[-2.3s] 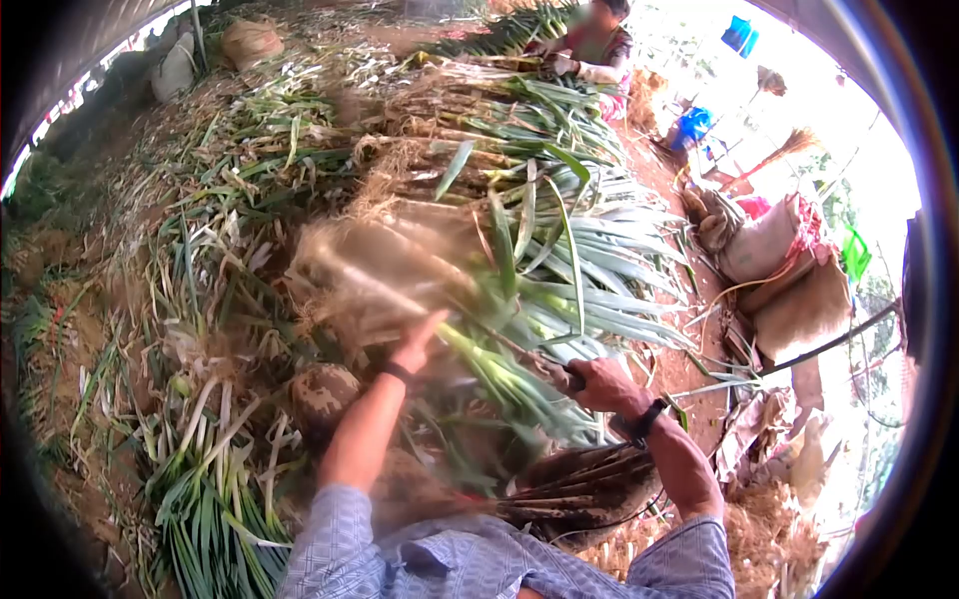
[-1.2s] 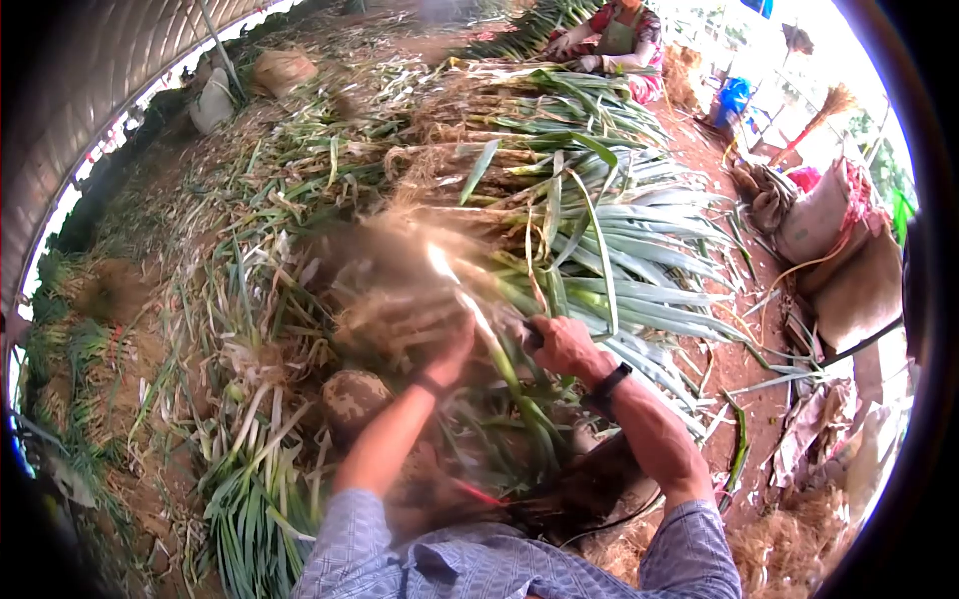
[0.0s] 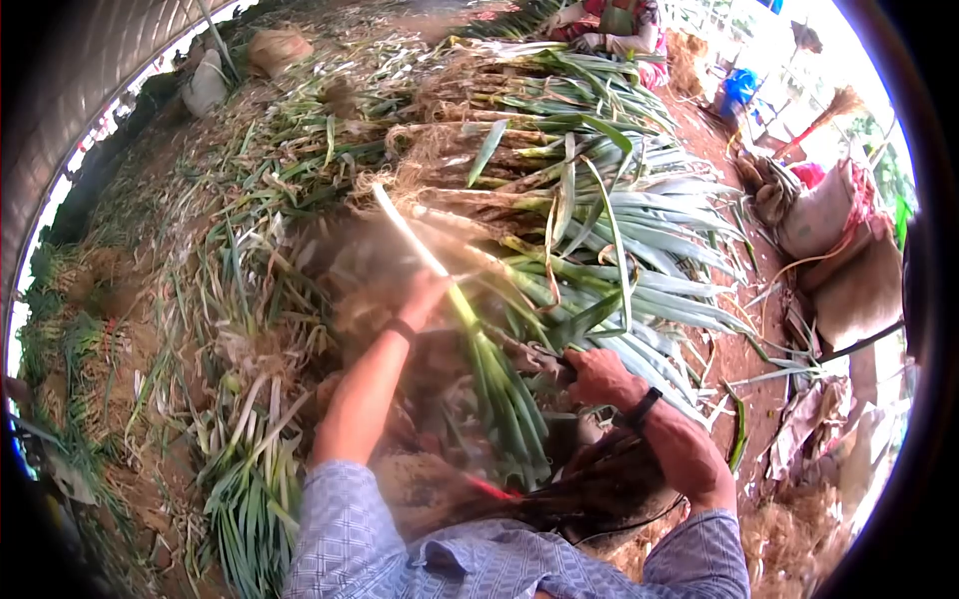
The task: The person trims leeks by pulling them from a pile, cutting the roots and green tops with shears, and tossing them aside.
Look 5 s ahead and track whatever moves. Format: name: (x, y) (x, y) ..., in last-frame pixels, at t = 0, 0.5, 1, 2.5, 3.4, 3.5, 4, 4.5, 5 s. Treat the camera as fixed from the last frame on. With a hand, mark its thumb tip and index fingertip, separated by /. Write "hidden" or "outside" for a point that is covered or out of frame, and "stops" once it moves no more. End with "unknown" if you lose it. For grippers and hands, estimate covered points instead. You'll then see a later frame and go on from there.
metal spray gun tool with black handle: (545, 361) (548, 367) (547, 312) (530, 307) (544, 363) (548, 355) (560, 309) (564, 301) (581, 331)
long leek with curved white stem: (457, 299) (450, 288) (497, 279) (492, 315) (441, 306) (439, 306) (468, 309) (477, 320) (397, 307)
left hand: (453, 277)/(448, 280) (443, 250)/(442, 257) (493, 272)/(492, 262) (492, 298)/(487, 308) (412, 225)/(431, 235) (405, 218)/(428, 235) (453, 243)/(472, 267) (458, 263)/(479, 285) (350, 235)/(375, 246)
right hand: (571, 382)/(570, 366) (572, 385)/(571, 369) (556, 330)/(568, 330) (543, 323)/(548, 319) (576, 377)/(574, 367) (576, 375)/(575, 364) (568, 332)/(576, 323) (570, 314)/(581, 314) (602, 354)/(603, 349)

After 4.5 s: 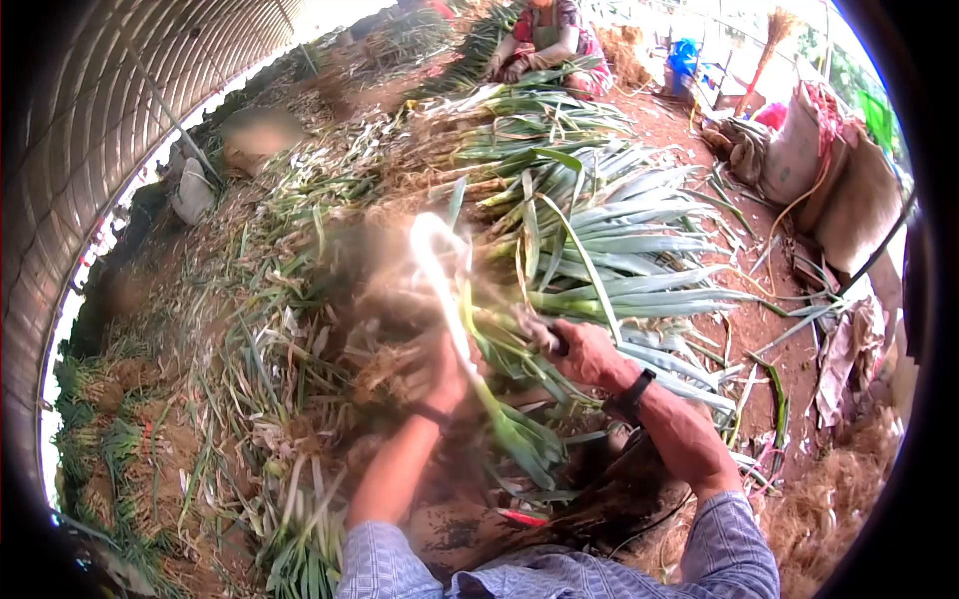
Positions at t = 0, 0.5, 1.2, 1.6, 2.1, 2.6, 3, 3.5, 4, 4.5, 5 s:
metal spray gun tool with black handle: (538, 332) (570, 354) (521, 337) (510, 334) (542, 328) (532, 339) (525, 344) (566, 368) (572, 365) (538, 360) (506, 348)
long leek with curved white stem: (470, 368) (397, 372) (190, 451) hidden hidden hidden hidden hidden hidden hidden hidden
thick leek with long green leaves: hidden hidden hidden (478, 319) (484, 316) (496, 328) (503, 358) (439, 343) (460, 343) (449, 332) (424, 307)
left hand: (441, 322)/(465, 337) (342, 320)/(366, 324) (190, 447)/(191, 452) (322, 389)/(328, 388) (449, 299)/(450, 306) (488, 329)/(492, 331) (478, 348)/(490, 352) (389, 323)/(390, 320) (393, 314)/(391, 318) (378, 328)/(410, 314) (397, 330)/(422, 311)
right hand: (544, 343)/(558, 339) (594, 370)/(596, 364) (541, 352)/(545, 345) (518, 342)/(523, 336) (559, 348)/(566, 338) (538, 342)/(551, 341) (548, 356)/(542, 350) (591, 387)/(584, 371) (591, 373)/(592, 367) (553, 370)/(553, 365) (518, 353)/(531, 349)

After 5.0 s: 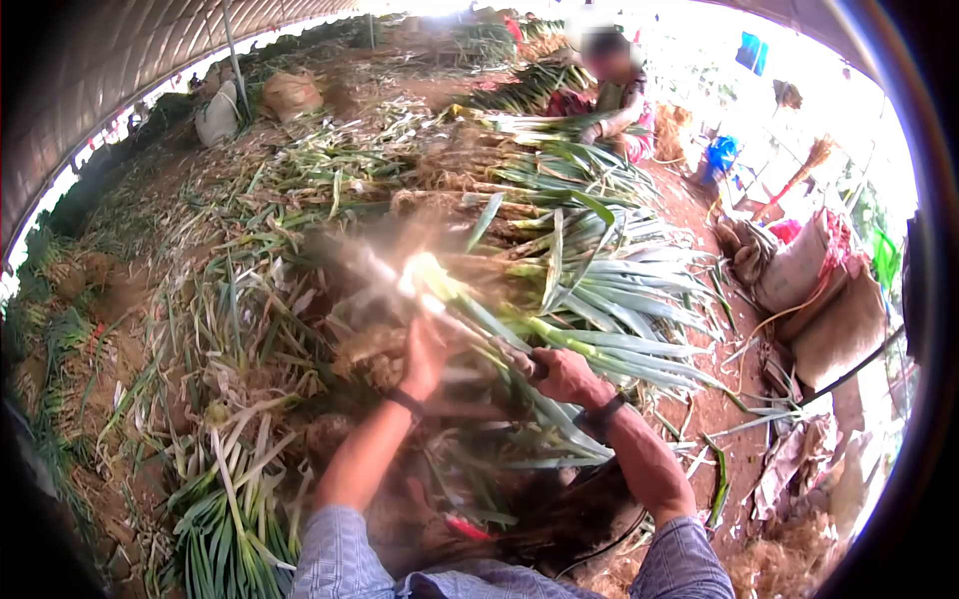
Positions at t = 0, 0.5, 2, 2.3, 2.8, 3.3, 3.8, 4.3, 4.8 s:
metal spray gun tool with black handle: (514, 358) (498, 357) (542, 374) (550, 351) (567, 359) (584, 370) (597, 367) (553, 406) (515, 414)
thick leek with long green leaves: (450, 297) (448, 331) (304, 338) (153, 330) hidden hidden hidden hidden hidden
leek with muddy roots and broad leaves: (542, 329) (542, 329) (542, 329) (542, 329) (542, 329) (542, 315) (546, 311) (476, 396) (489, 421)
left hand: (414, 311)/(440, 301) (472, 349)/(475, 344) (240, 270)/(254, 288) (110, 260)/(122, 268) (245, 360)/(246, 361) (513, 327)/(517, 327) (524, 319)/(532, 320) (456, 382)/(470, 382) (494, 430)/(493, 419)
right hand: (526, 365)/(536, 366) (515, 367)/(519, 362) (558, 394)/(557, 382) (563, 377)/(566, 368) (584, 380)/(587, 374) (599, 392)/(603, 387) (607, 390)/(612, 385) (572, 424)/(571, 411) (540, 427)/(538, 418)

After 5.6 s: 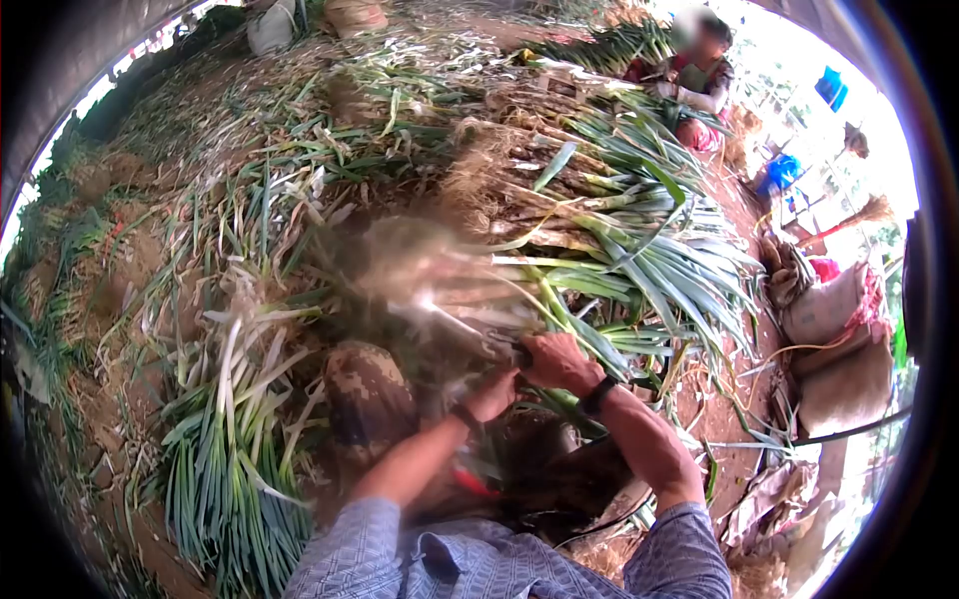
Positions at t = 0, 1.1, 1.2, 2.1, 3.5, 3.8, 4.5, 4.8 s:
metal spray gun tool with black handle: (502, 349) (548, 356) (559, 365) (599, 349) (633, 327) (626, 337) (617, 360) (582, 397)
leek with muddy roots and broad leaves: (502, 359) (494, 358) (488, 351) (212, 162) hidden hidden hidden hidden
bunch of loose green leek leaves: hidden hidden hidden hidden (437, 210) (249, 186) hidden hidden
slender leek with bent stem: hidden hidden hidden hidden hidden hidden (530, 332) (503, 338)
left hand: (522, 362)/(532, 361) (502, 353)/(501, 348) (489, 338)/(487, 335) (210, 123)/(212, 138) (336, 160)/(334, 154) (331, 174)/(332, 153) (529, 319)/(528, 322) (506, 355)/(500, 359)
right hand: (524, 362)/(525, 350) (567, 378)/(564, 361) (577, 388)/(576, 371) (612, 373)/(610, 366) (635, 358)/(641, 350) (630, 364)/(634, 359) (630, 384)/(628, 375) (605, 421)/(603, 406)

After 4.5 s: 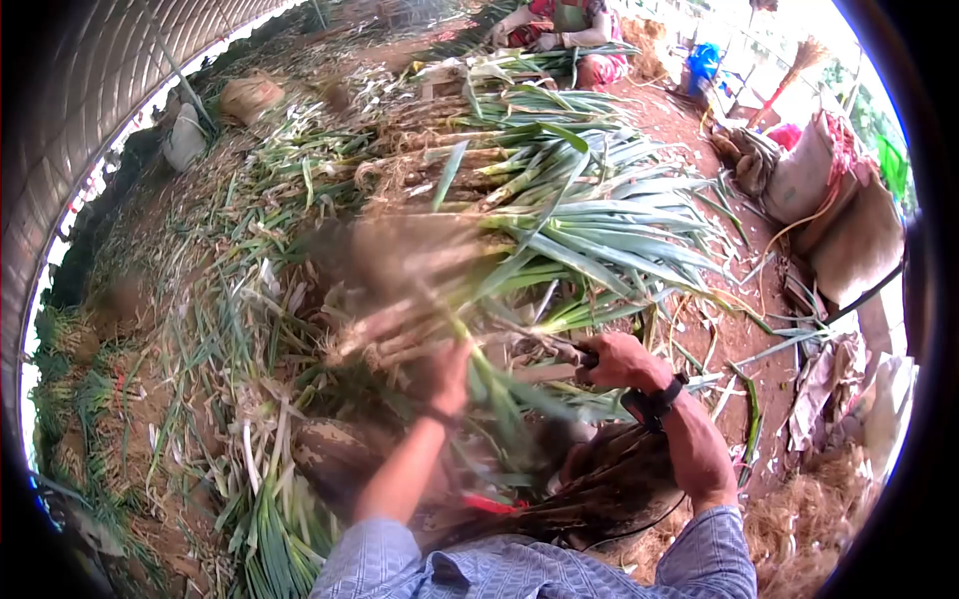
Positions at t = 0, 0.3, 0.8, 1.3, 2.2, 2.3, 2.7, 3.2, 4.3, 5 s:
metal spray gun tool with black handle: (560, 349) (541, 397) (525, 394) (528, 398) (501, 360) (499, 364) (492, 372) (462, 357) (493, 386) (492, 371)
slender leek with bent stem: (474, 350) (453, 365) (457, 365) (456, 366) (462, 363) (464, 373) (469, 403) (465, 400) (433, 389) (419, 364)
left hand: (467, 339)/(469, 341) (461, 379)/(458, 384) (463, 372)/(463, 366) (449, 365)/(453, 359) (463, 367)/(465, 370) (471, 388)/(472, 390) (479, 414)/(480, 412) (481, 413)/(484, 413) (420, 379)/(425, 367) (395, 347)/(410, 347)
right hand: (582, 369)/(581, 359) (572, 413)/(569, 397) (545, 407)/(550, 396) (551, 414)/(548, 400) (513, 378)/(524, 370) (512, 381)/(523, 372) (512, 389)/(517, 380) (478, 371)/(482, 366) (520, 402)/(514, 386) (513, 390)/(513, 374)

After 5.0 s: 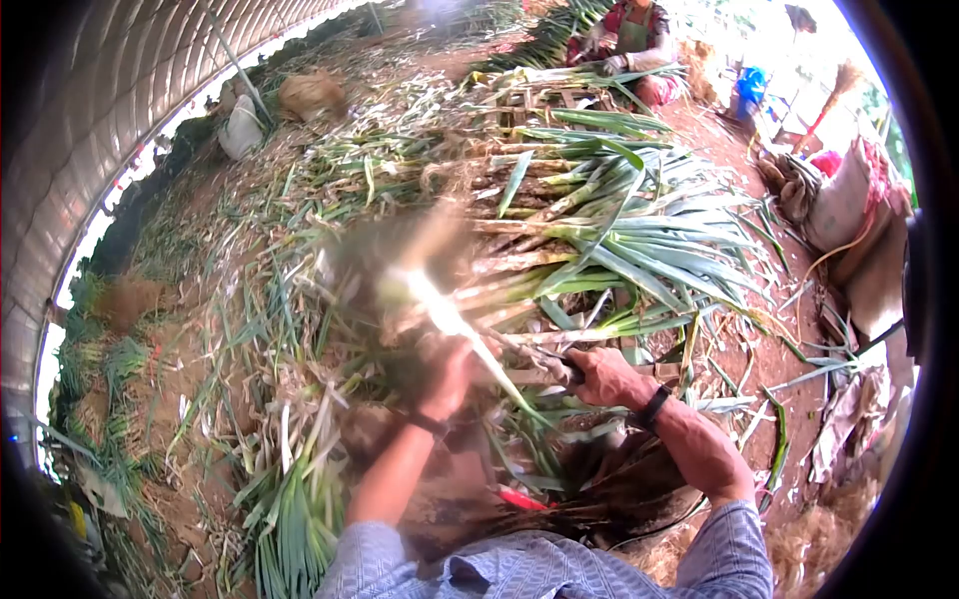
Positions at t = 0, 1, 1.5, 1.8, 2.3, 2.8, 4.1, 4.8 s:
metal spray gun tool with black handle: (550, 364) (515, 348) (623, 351) (644, 351) (649, 364) (650, 351) (585, 348) (605, 359)
slender leek with bent stem: (482, 352) (465, 369) (253, 308) (270, 376) hidden hidden hidden hidden
thin leek with narrow green leaves: hidden hidden hidden hidden (569, 328) (570, 355) (526, 328) (580, 366)
left hand: (462, 333)/(475, 335) (420, 328)/(456, 357) (216, 268)/(249, 280) (270, 346)/(261, 341) (562, 329)/(567, 317) (571, 358)/(577, 354) (508, 309)/(505, 309) (567, 357)/(568, 358)
right hand: (568, 383)/(569, 368) (544, 361)/(541, 352) (644, 372)/(643, 361) (666, 374)/(666, 366) (670, 383)/(671, 375) (665, 378)/(667, 367) (602, 367)/(602, 358) (620, 376)/(619, 365)

